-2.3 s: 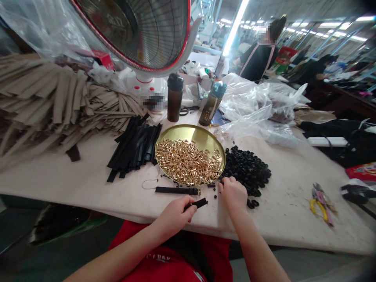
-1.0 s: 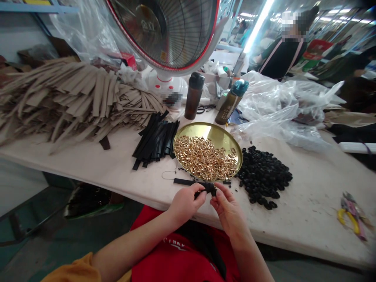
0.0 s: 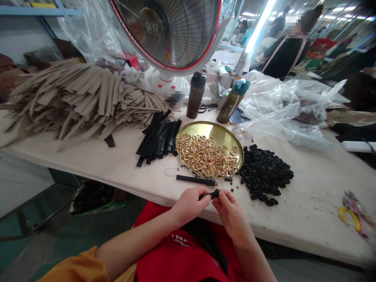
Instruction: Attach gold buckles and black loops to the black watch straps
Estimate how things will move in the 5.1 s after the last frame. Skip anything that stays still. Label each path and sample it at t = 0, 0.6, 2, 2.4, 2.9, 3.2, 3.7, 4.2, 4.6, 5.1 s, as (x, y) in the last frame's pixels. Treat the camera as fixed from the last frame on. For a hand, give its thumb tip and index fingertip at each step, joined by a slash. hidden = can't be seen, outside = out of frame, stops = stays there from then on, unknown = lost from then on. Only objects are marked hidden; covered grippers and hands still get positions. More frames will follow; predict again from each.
black watch strap: (209, 195) (212, 194) (201, 215) (202, 217) (201, 225) (200, 233) (201, 234) (202, 228) stops
gold buckle: hidden (209, 196) (219, 215) (217, 220) (220, 225) (217, 235) (218, 234) (217, 231) stops
left hand: (210, 197)/(212, 201) (205, 198)/(209, 192) (197, 219)/(197, 218) (201, 219)/(200, 217) (201, 229)/(201, 229) (199, 233)/(194, 243) (197, 234)/(191, 243) (201, 232)/(196, 240) (199, 240)/(196, 244) (199, 238)/(197, 242)
right hand: (221, 193)/(219, 191) (215, 195)/(213, 194) (205, 210)/(208, 211) (205, 215)/(206, 218) (207, 220)/(208, 224) (204, 230)/(206, 235) (205, 229)/(205, 234) (205, 224)/(205, 229) (210, 224)/(209, 229) (208, 223)/(207, 228)

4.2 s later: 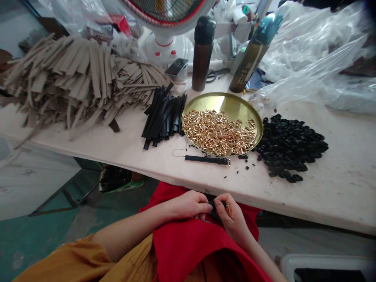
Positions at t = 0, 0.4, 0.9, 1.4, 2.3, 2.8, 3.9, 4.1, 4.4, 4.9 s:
black watch strap: (212, 205) (211, 209) (210, 207) (210, 202) (202, 163) stops
black watch strap: hidden hidden hidden hidden hidden (183, 118) (201, 192) (202, 189) (207, 185) (210, 187)
gold buckle: (228, 207) (232, 205) (230, 206) (225, 208) (226, 167) stops
left hand: (211, 209)/(206, 216) (210, 216)/(207, 219) (209, 215)/(207, 217) (209, 205)/(204, 216) (182, 138)/(180, 135) (168, 126)/(165, 127) (219, 180)/(223, 180) (218, 176)/(223, 177) (222, 174)/(225, 176) (224, 177)/(229, 178)
right hand: (215, 201)/(215, 205) (220, 201)/(219, 206) (219, 201)/(217, 205) (214, 202)/(213, 206) (232, 170)/(233, 166) (239, 169)/(241, 163) (267, 155)/(268, 152) (259, 156)/(258, 155) (263, 159)/(261, 159) (255, 155)/(256, 156)

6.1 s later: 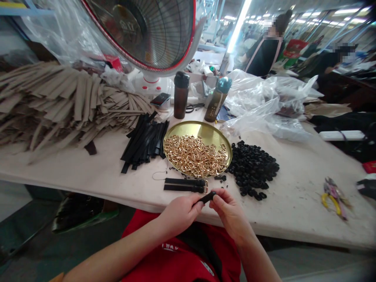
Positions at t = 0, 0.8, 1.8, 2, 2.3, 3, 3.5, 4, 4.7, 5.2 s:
black watch strap: (204, 200) (193, 186) (184, 188) (187, 188) (190, 187) (192, 187) (194, 206) (194, 208) (194, 203) (196, 205)
gold buckle: hidden hidden (194, 197) (194, 195) (197, 193) (202, 189) (203, 202) (194, 207) (192, 204) (193, 209)
left hand: (202, 204)/(206, 208) (194, 188)/(198, 185) (193, 190)/(191, 193) (193, 195)/(192, 197) (194, 192)/(195, 191) (193, 193)/(195, 193) (189, 210)/(191, 218) (190, 214)/(192, 216) (186, 211)/(189, 211) (191, 212)/(188, 214)
right hand: (216, 197)/(215, 192) (212, 180)/(208, 178) (197, 197)/(195, 189) (197, 197)/(197, 192) (199, 192)/(198, 192) (207, 191)/(204, 191) (203, 201)/(205, 199) (196, 207)/(197, 204) (196, 203)/(196, 199) (197, 208)/(194, 214)

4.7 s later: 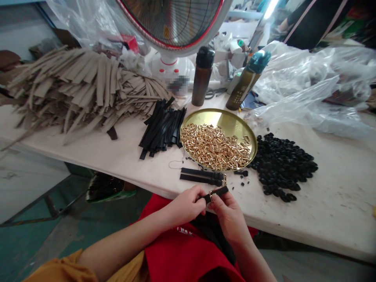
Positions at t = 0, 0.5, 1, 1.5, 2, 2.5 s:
black watch strap: (212, 195) (214, 198) (215, 204) (224, 192) (218, 188) (213, 195)
gold buckle: (210, 196) (210, 201) (209, 206) (219, 192) hidden hidden
left hand: (203, 203)/(206, 203) (209, 204)/(205, 206) (213, 210)/(204, 212) (225, 196)/(216, 198) (222, 191)/(224, 194) (216, 198)/(213, 203)
right hand: (214, 196)/(214, 192) (216, 202)/(211, 206) (214, 205)/(214, 208) (224, 192)/(223, 194) (250, 177)/(246, 176) (242, 177)/(245, 176)

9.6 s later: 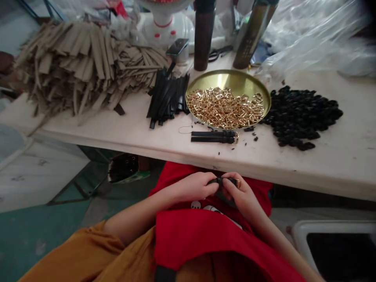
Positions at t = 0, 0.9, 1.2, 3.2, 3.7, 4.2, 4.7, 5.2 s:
black watch strap: (219, 182) (217, 185) (217, 184) (208, 137) stops
black watch strap: hidden hidden hidden (155, 99) (172, 86) (220, 160) (219, 154) (232, 138)
gold buckle: (238, 183) (232, 183) (232, 183) (233, 138) (233, 138) (233, 138) hidden hidden
small black loop: hidden hidden hidden hidden hidden (275, 115) (264, 112) (241, 131)
left hand: (216, 187)/(216, 191) (214, 182)/(216, 191) (215, 186)/(212, 196) (157, 110)/(155, 111) (158, 80)/(152, 79) (226, 165)/(223, 169) (237, 137)/(240, 139) (232, 138)/(231, 146)
right hand: (223, 180)/(223, 180) (221, 182)/(221, 183) (223, 178)/(218, 179) (238, 137)/(237, 137) (254, 133)/(250, 131) (276, 113)/(278, 113) (267, 115)/(268, 111) (245, 129)/(243, 129)

